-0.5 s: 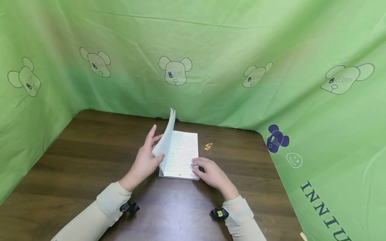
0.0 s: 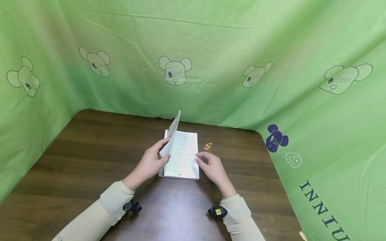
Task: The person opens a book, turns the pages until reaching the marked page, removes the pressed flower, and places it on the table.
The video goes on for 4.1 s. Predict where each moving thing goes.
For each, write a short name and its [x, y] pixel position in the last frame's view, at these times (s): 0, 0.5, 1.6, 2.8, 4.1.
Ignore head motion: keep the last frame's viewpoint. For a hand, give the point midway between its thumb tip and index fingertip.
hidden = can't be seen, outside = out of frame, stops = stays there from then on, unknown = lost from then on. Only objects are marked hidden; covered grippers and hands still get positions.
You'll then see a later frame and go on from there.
left hand: [181, 146] [190, 148] [200, 166] [191, 171] [189, 172]
right hand: [206, 157] [209, 145] [206, 145] [210, 153] [201, 164]

